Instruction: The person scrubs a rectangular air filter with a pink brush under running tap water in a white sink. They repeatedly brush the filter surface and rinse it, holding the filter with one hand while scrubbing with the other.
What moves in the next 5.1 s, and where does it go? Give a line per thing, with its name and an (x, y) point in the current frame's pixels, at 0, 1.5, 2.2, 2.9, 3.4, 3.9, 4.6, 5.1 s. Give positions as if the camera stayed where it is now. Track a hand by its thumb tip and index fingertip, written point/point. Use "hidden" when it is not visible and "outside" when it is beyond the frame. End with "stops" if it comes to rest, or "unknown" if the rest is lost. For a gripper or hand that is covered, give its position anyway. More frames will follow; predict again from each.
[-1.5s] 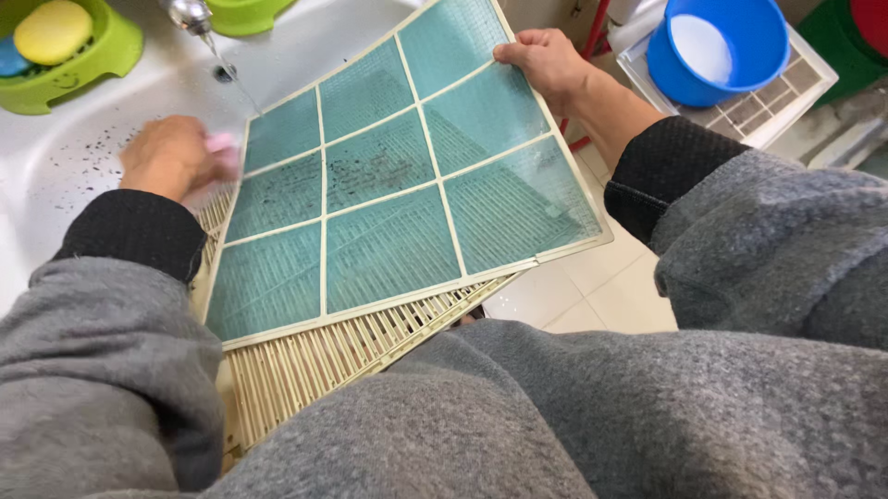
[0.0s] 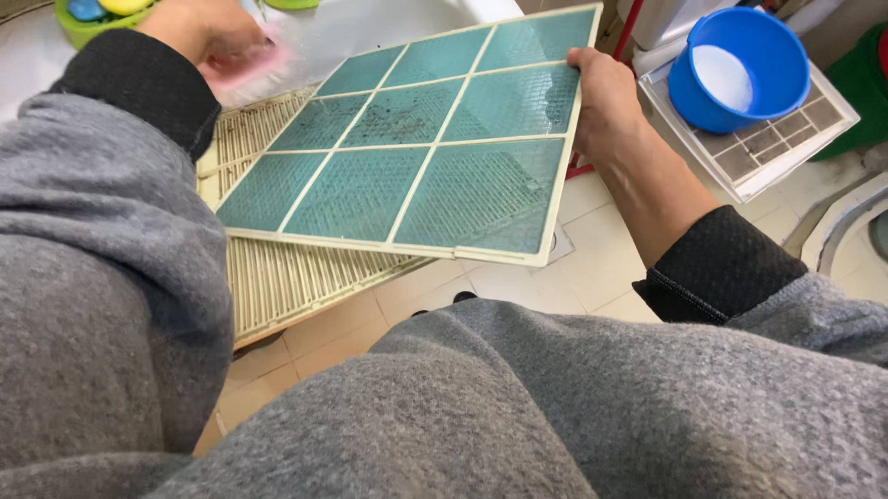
teal mesh air filter: (402, 116) (244, 150) (237, 161) (270, 148) stops
pink scrub brush: (241, 69) (64, 100) (103, 145) (140, 106) (207, 56) (242, 53) (274, 76) (254, 52)
left hand: (259, 39)/(254, 55) (73, 59)/(58, 65) (114, 95)/(99, 111) (171, 77)/(151, 94) (240, 43)/(209, 43) (263, 80)/(248, 54) (282, 91)/(276, 72) (259, 72)/(249, 53)
right hand: (578, 54)/(561, 68) (393, 100)/(401, 88) (398, 127)/(420, 126) (420, 98)/(430, 107) (409, 109)/(432, 127) (403, 107)/(416, 93) stops

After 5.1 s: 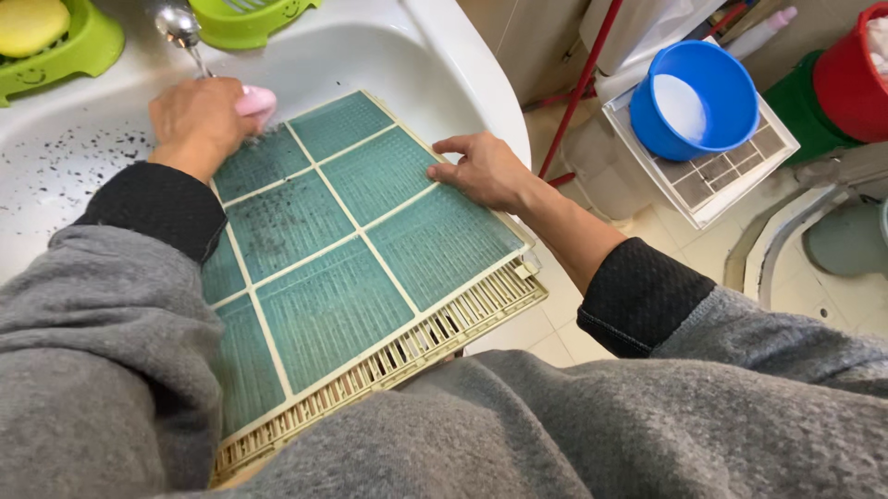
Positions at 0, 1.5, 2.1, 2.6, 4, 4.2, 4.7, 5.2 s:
pink scrub brush: (247, 107) (276, 110) (247, 110) (294, 110) (230, 107) (265, 145) (226, 113) (219, 111)
left hand: (254, 128)/(241, 108) (300, 122)/(280, 111) (264, 103)/(249, 108) (296, 130)/(279, 105) (256, 115)/(234, 101) (265, 156)/(254, 121) (259, 119)/(224, 107) (239, 122)/(203, 93)
right hand: (431, 173)/(438, 149) (430, 175)/(436, 151) (430, 175)/(435, 152) (427, 174)/(434, 151) (426, 165)/(426, 133) stops

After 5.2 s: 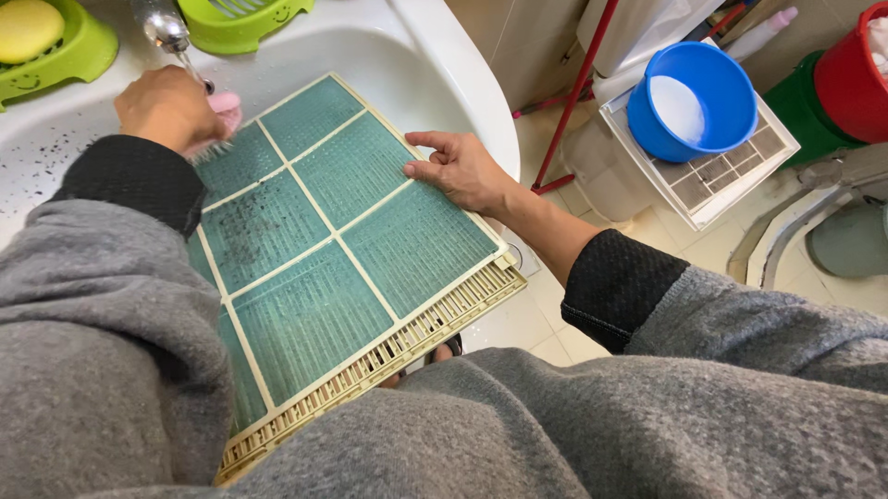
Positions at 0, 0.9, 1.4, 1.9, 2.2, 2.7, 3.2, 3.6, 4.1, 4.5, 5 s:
pink scrub brush: (214, 119) (274, 108) (265, 99) (241, 103) (211, 115) (196, 125) (244, 99) (189, 136) (212, 159) (175, 167) (175, 180)
left hand: (233, 129)/(199, 101) (282, 111)/(257, 98) (283, 105)/(259, 97) (254, 121)/(232, 87) (227, 120)/(204, 121) (211, 134)/(174, 117) (253, 106)/(236, 97) (208, 149)/(191, 140) (213, 174)/(203, 157) (197, 174)/(179, 165) (181, 181)/(179, 152)

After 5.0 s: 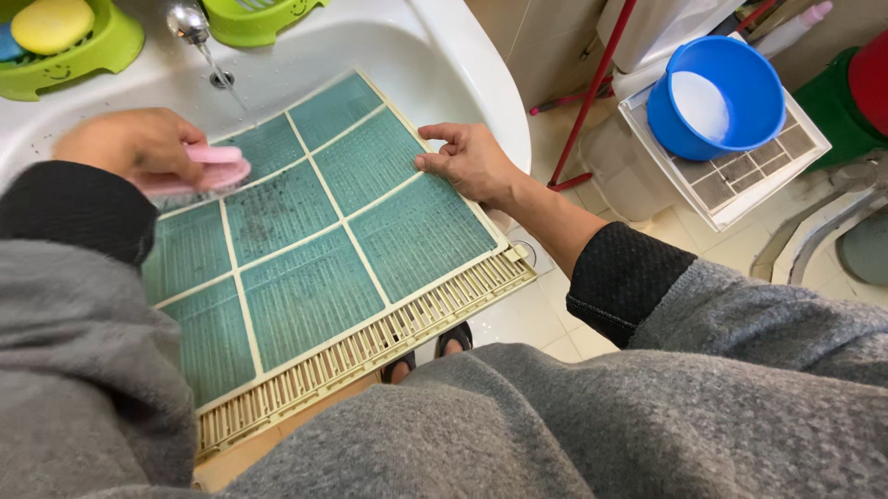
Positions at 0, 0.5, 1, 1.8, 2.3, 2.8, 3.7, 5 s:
pink scrub brush: (198, 171) (235, 117) (206, 163) (219, 117) (196, 117) (236, 107) (285, 197) (242, 231)
left hand: (203, 171)/(203, 145) (263, 109)/(220, 107) (223, 168)/(197, 143) (230, 127)/(206, 92) (217, 137)/(197, 100) (263, 116)/(230, 90) (296, 219)/(284, 168) (238, 259)/(235, 205)

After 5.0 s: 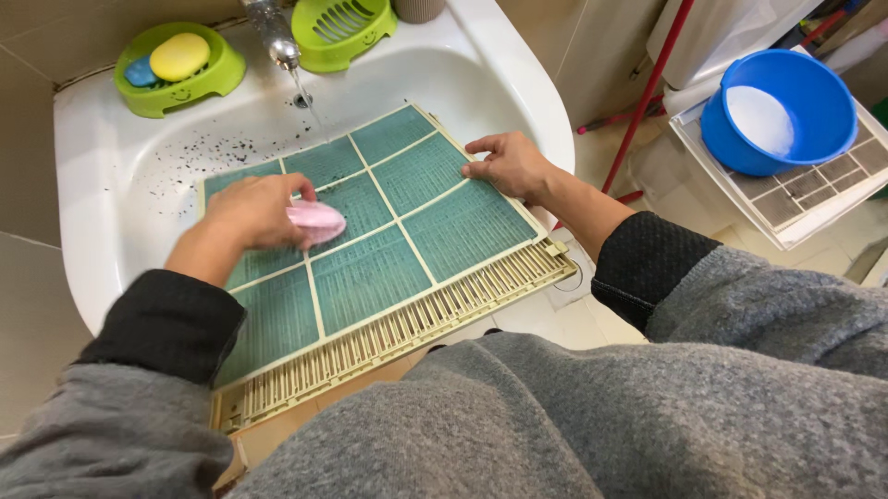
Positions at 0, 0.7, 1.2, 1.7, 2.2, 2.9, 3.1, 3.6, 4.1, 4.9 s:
pink scrub brush: (309, 222) (305, 128) (275, 132) (290, 167) (319, 184) (305, 164) (319, 180) (324, 164) (298, 109) (308, 125)
left hand: (305, 245)/(305, 199) (323, 94)/(307, 105) (301, 108)/(274, 116) (304, 192)/(291, 166) (320, 210)/(316, 178) (322, 179)/(318, 164) (324, 198)/(315, 180) (321, 176)/(314, 160) (318, 103)/(298, 99) (327, 134)/(315, 138)

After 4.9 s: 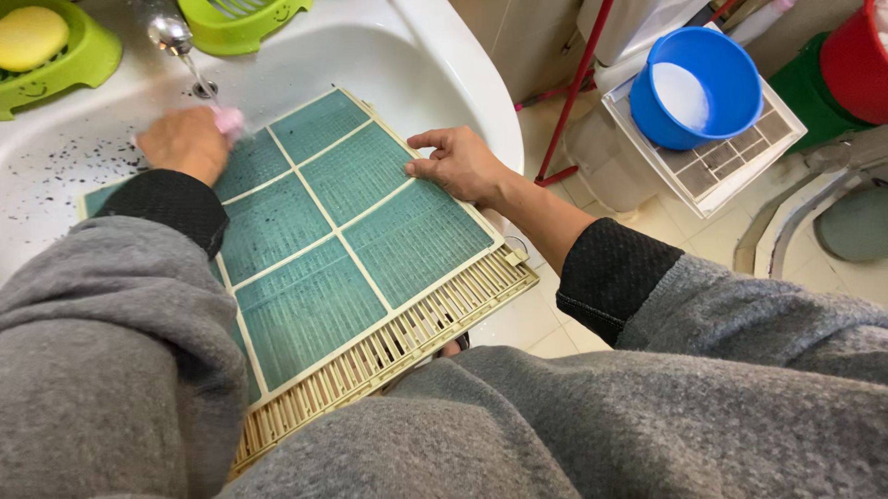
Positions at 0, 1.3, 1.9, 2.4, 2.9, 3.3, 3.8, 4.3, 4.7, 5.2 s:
pink scrub brush: (219, 126) (215, 194) (248, 246) (245, 242) (227, 185) (218, 114) (241, 164) (252, 188) (223, 224) (236, 225)
left hand: (245, 136)/(231, 140) (228, 226)/(213, 194) (239, 276)/(239, 243) (243, 264)/(241, 238) (241, 210)/(225, 185) (244, 89)/(216, 98) (248, 192)/(233, 146) (262, 214)/(247, 169) (234, 244)/(221, 199) (238, 252)/(230, 198)

